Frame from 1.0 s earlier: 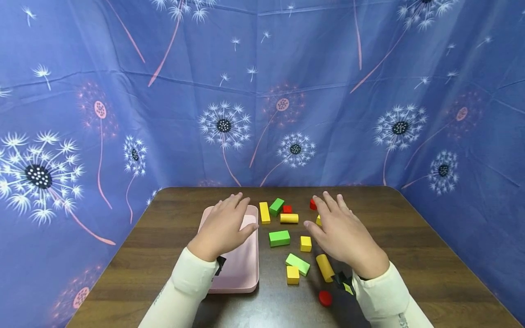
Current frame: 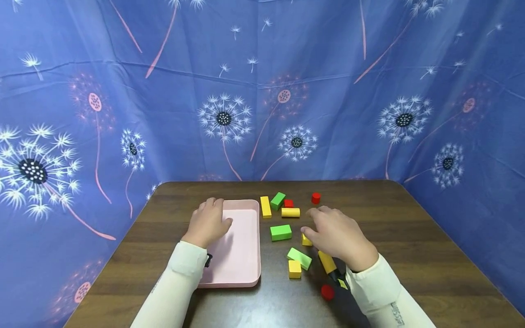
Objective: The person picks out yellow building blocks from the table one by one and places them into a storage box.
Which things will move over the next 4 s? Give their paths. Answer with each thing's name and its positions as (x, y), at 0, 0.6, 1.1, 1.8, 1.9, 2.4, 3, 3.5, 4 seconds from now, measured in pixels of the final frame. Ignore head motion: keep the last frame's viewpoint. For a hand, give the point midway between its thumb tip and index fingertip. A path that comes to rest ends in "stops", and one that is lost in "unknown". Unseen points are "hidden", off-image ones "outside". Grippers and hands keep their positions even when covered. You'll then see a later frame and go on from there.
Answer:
left hand: (230, 210) (222, 212) (209, 215) stops
right hand: (311, 225) (311, 228) (313, 231) (314, 240) (314, 241) (316, 239) (318, 241) (313, 240) (314, 240)

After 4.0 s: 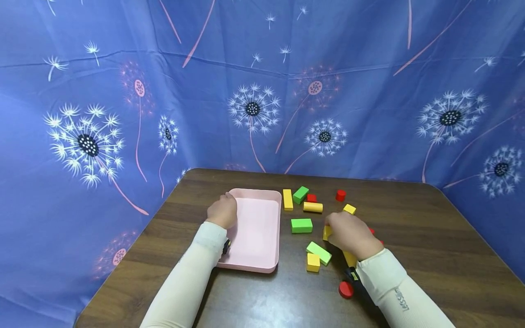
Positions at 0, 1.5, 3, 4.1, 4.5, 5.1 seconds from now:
yellow cube block: (327, 233) (316, 232) (294, 226) (278, 230) (273, 229) (268, 235)
right hand: (336, 237) (324, 239) (298, 232) (282, 238) (276, 236) (273, 239)

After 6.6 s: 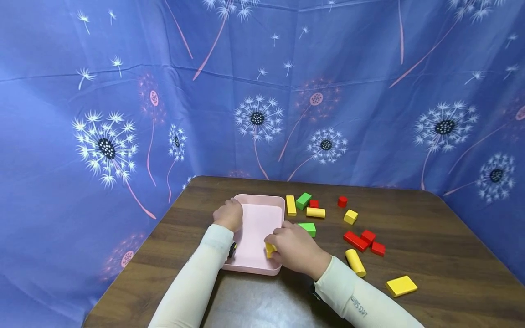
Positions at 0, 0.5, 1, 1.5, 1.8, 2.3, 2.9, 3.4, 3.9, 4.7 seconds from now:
right hand: (275, 253) (276, 254) (275, 256) (275, 257) (277, 257) (277, 257) (277, 255) (282, 244) (287, 238) (298, 228)

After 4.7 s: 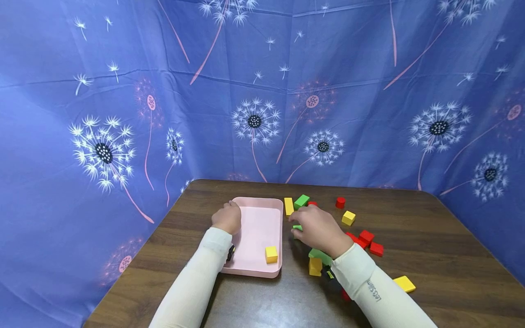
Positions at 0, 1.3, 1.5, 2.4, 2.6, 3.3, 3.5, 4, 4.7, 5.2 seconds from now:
right hand: (296, 229) (310, 220) (313, 218) (319, 218) (320, 219) (325, 219) stops

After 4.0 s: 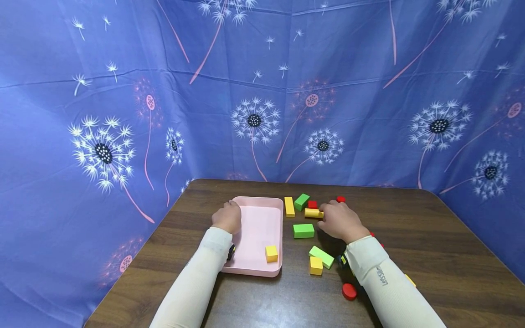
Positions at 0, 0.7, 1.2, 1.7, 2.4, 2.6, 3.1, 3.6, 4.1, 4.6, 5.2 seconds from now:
yellow cylinder block: (314, 213) (314, 213) (314, 213) (313, 212) (312, 215) (311, 214) (312, 215) (311, 213) (306, 211) (300, 211) (292, 211)
right hand: (326, 219) (325, 220) (325, 219) (326, 220) (324, 219) (324, 219) (326, 222) (325, 221) (321, 218) (314, 216) (305, 216)

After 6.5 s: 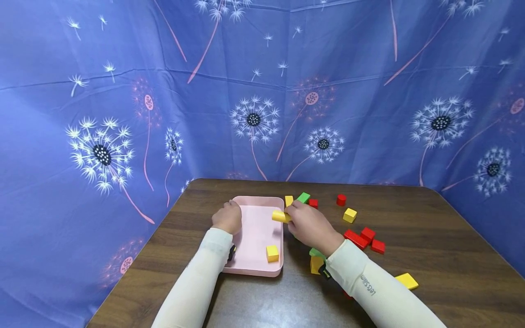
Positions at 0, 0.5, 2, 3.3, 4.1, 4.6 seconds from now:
yellow cylinder block: (281, 217) (275, 223) (268, 232) stops
right hand: (292, 221) (286, 226) (279, 236) stops

